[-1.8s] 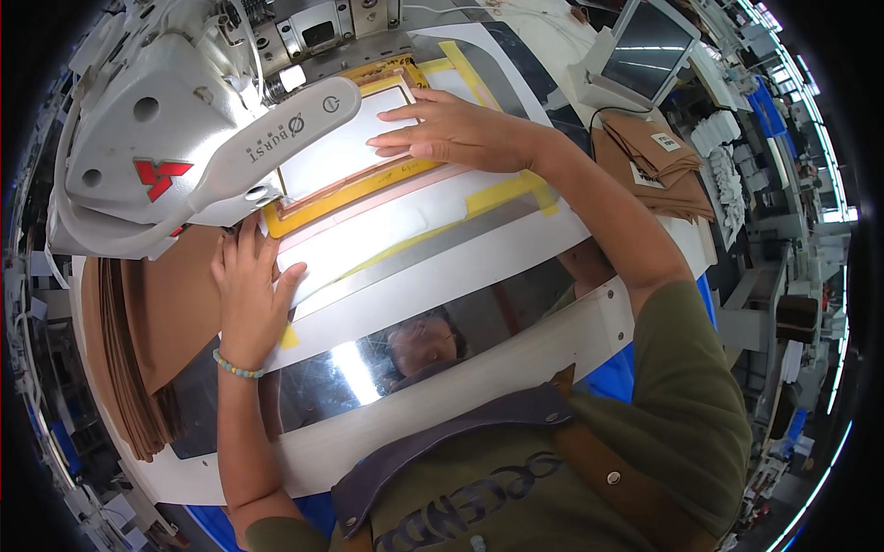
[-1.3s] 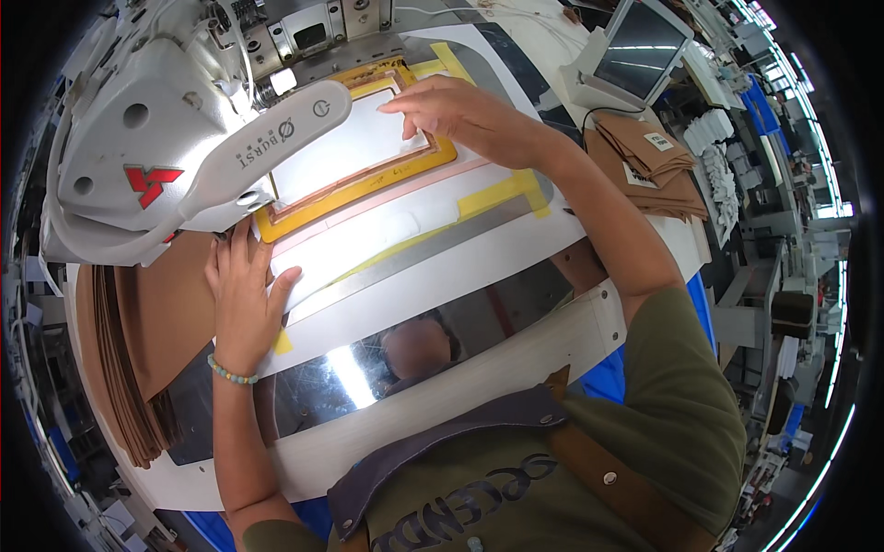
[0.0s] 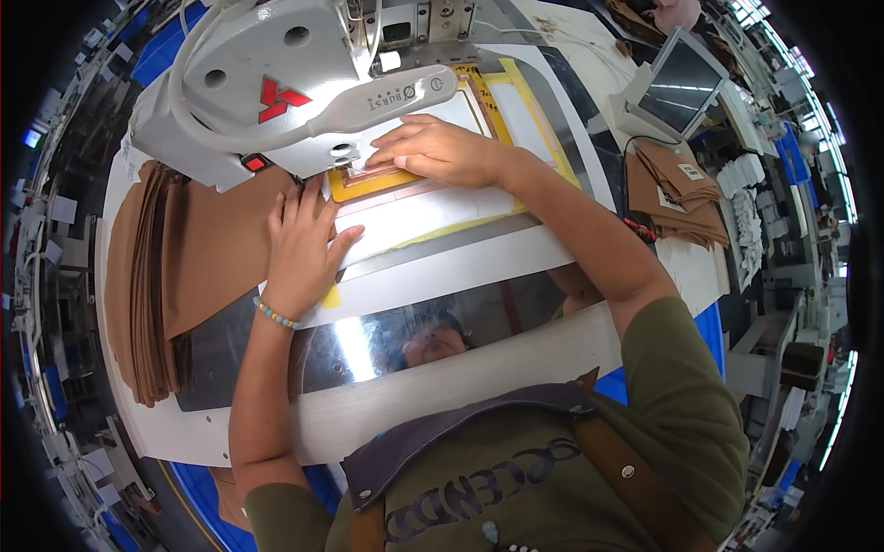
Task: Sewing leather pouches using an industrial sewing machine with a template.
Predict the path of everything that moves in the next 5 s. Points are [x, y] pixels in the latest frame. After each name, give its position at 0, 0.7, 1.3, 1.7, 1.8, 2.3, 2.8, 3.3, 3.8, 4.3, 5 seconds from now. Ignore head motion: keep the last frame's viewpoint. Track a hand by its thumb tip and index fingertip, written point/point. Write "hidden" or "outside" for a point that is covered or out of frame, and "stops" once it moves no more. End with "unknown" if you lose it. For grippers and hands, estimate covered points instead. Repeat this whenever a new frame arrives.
large brown leather panel: [225, 248] [245, 232] [293, 200] [409, 136] [421, 129] [418, 132] stops
left hand: [353, 230]/[334, 191] [196, 327]/[190, 300] [217, 280]/[217, 269] [297, 226]/[305, 205] [303, 222]/[315, 200] [304, 249]/[300, 206] [275, 236]/[266, 205] [304, 250]/[299, 216] [285, 249]/[284, 217] [358, 298]/[334, 248] [340, 271]/[331, 225]
right hand: [397, 161]/[372, 163] [342, 242]/[341, 240] [423, 209]/[426, 209] [540, 173]/[538, 171] [549, 164]/[548, 165] [528, 199]/[531, 157] [537, 191]/[538, 152] [537, 196]/[532, 158] [535, 195]/[533, 156] [485, 260]/[482, 198] [470, 267]/[469, 207]

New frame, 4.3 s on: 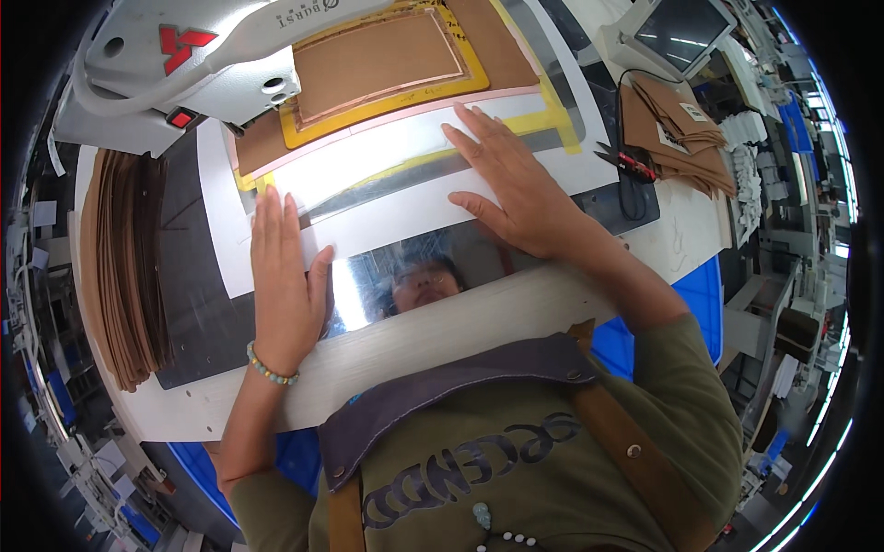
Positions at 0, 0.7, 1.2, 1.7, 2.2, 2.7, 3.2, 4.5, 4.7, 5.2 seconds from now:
brown pocket piece with white label: [682, 113] [682, 113] [673, 106] [669, 111] [526, 3] [346, 72] [341, 75] [367, 58] [371, 52] [374, 50]
left hand: [319, 248]/[288, 197] [299, 221]/[284, 172] [332, 189]/[312, 167] [255, 201]/[253, 182] [238, 182]/[239, 162] [257, 149]/[258, 127] [273, 110]/[289, 74] [254, 116]/[263, 93] [264, 103]/[272, 85] [277, 91]/[283, 70]
right hand: [456, 197]/[451, 127] [439, 205]/[435, 138] [693, 94]/[691, 85] [683, 112]/[685, 112] [563, 13]/[559, 9] [352, 58]/[352, 60] [344, 64]/[345, 69] [328, 112]/[306, 121] stops

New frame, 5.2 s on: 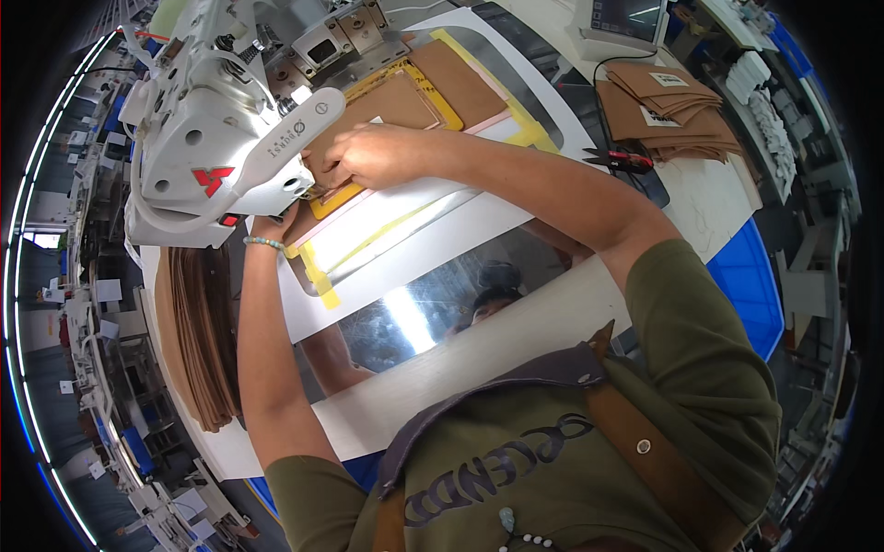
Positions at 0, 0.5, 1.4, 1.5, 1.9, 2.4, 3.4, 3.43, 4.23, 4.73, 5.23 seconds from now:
brown pocket piece with white label: [373, 121] [381, 152] [404, 192] [404, 192] [404, 190] [400, 193] [357, 213] [356, 213] [310, 244] [306, 250] [305, 251]
left hand: [305, 173]/[305, 155] [301, 185]/[306, 168] [310, 255]/[318, 240] [320, 255]/[327, 238] [359, 243]/[362, 206] [360, 244]/[357, 206] [376, 234]/[370, 203] [379, 233]/[373, 202] [349, 236]/[338, 207] [315, 270]/[317, 243] [344, 297]/[346, 259]
right hand: [352, 182]/[337, 192] [356, 178]/[342, 188] [405, 167]/[385, 167] [440, 150]/[419, 143] [472, 155]/[437, 139] [469, 157]/[439, 144] [419, 174]/[394, 163] [417, 175]/[391, 164] [428, 189]/[404, 169] [404, 217]/[374, 205] [361, 226]/[335, 218]

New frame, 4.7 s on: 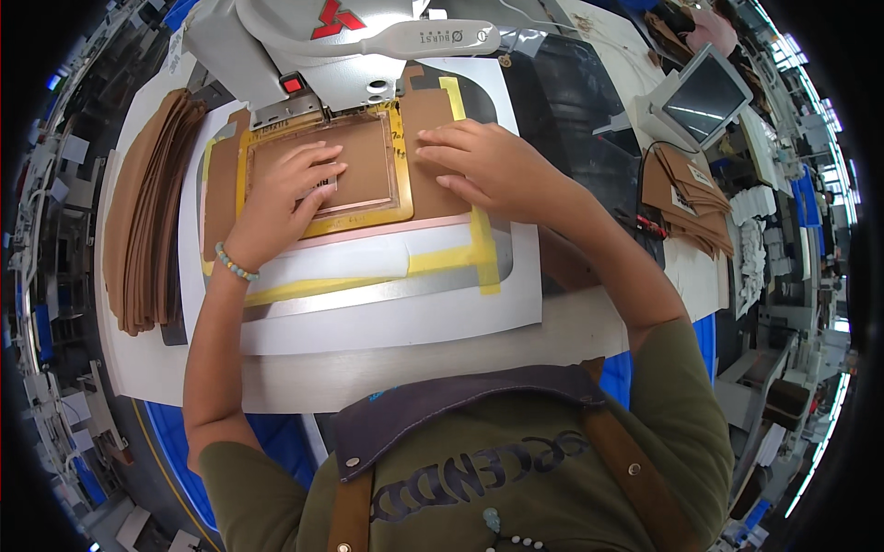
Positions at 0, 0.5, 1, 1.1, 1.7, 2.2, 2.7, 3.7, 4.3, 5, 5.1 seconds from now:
large brown leather panel: [329, 168] [329, 168] [329, 168] [329, 168] [329, 168] [329, 168] [329, 168] [465, 94] [261, 143] [224, 460] [230, 460]
brown pocket piece with white label: [320, 171] [321, 171] [320, 160] [320, 156] [319, 130] [314, 123] [302, 129] [302, 129] [303, 118] [221, 465] [231, 468]
left hand: [325, 193]/[340, 167] [344, 234]/[362, 196] [344, 219]/[365, 186] [344, 214]/[366, 181] [350, 170]/[364, 140] [341, 135]/[348, 121] [220, 150]/[223, 129] [304, 127]/[295, 117] [200, 121]/[200, 105] [239, 516]/[237, 513] [246, 514]/[246, 517]
right hand: [446, 181]/[422, 156] [396, 171]/[374, 150] [398, 208]/[375, 191] [400, 206]/[377, 190] [433, 212]/[414, 195] outside [718, 525]/[703, 540] [420, 232]/[396, 214] [429, 212]/[415, 202] [429, 218]/[408, 208] [426, 222]/[404, 211]

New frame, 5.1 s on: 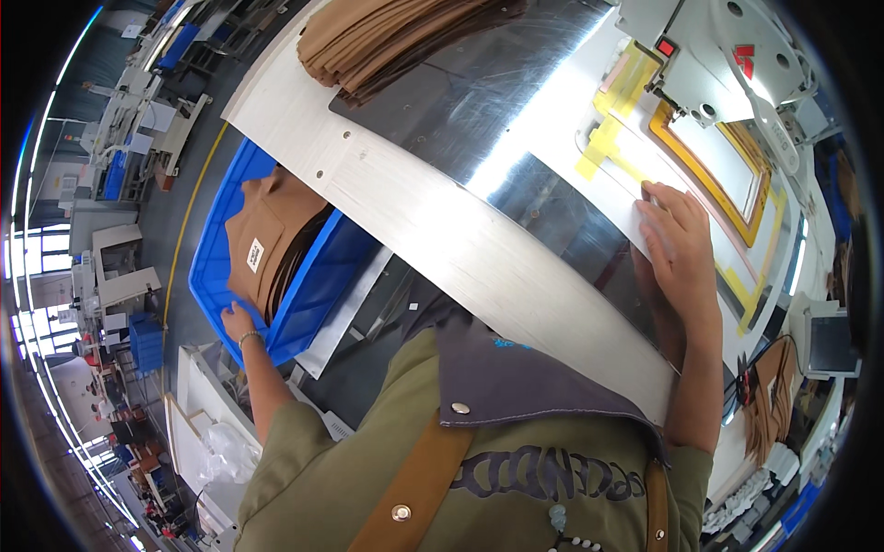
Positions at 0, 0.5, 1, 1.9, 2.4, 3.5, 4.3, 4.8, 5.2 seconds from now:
large brown leather panel: [265, 246] [249, 239] [279, 203] stops
left hand: [232, 296]/[228, 299] [294, 201]/[277, 183] [487, 71]/[498, 66] [645, 166]/[641, 162] [636, 152]/[644, 123] [631, 157]/[644, 123] [630, 153]/[640, 123] [636, 161]/[643, 128] outside
right hand: [653, 230]/[646, 207] [668, 223]/[664, 203] [688, 219]/[686, 193] [671, 186]/[673, 180] [710, 169]/[707, 158] [739, 214]/[739, 212] [737, 209]/[736, 217] [672, 131]/[662, 126] [749, 204]/[741, 194]

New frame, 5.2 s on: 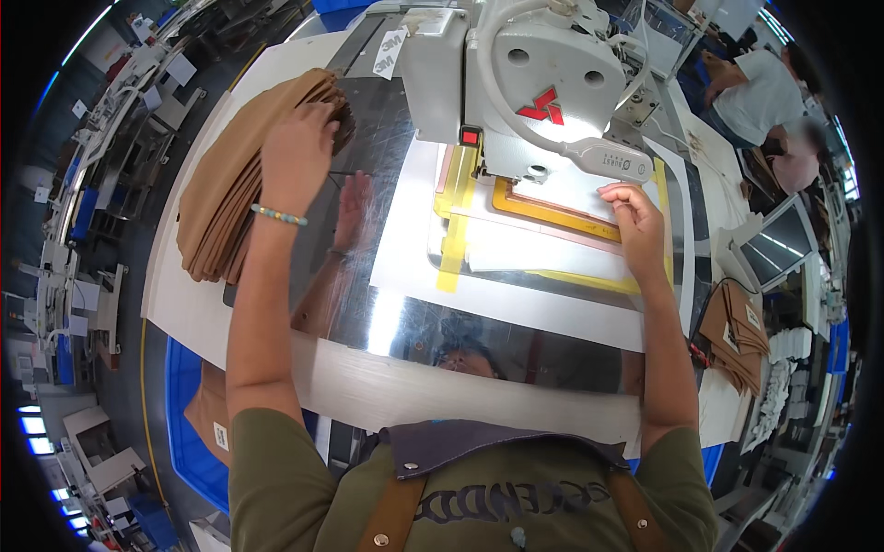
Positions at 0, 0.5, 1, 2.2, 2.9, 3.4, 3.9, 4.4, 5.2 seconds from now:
large brown leather panel: [232, 159] [242, 134] [246, 131] [378, 181] [386, 190] [396, 193] [365, 193] [383, 195] [557, 194]
left hand: [334, 127]/[329, 111] [268, 128]/[264, 130] [276, 127]/[273, 126] [390, 231]/[397, 220] [276, 250]/[275, 237] [275, 255]/[281, 240] [243, 258]/[245, 248] [252, 263]/[252, 252] [385, 203]/[396, 192]
right hand: [617, 204]/[606, 200] [615, 205]/[601, 203] [612, 208]/[599, 204] [488, 242]/[483, 233] [482, 236]/[485, 240] [517, 236]/[520, 238] [470, 232]/[472, 232] [490, 239]/[494, 244] [629, 276]/[628, 279]

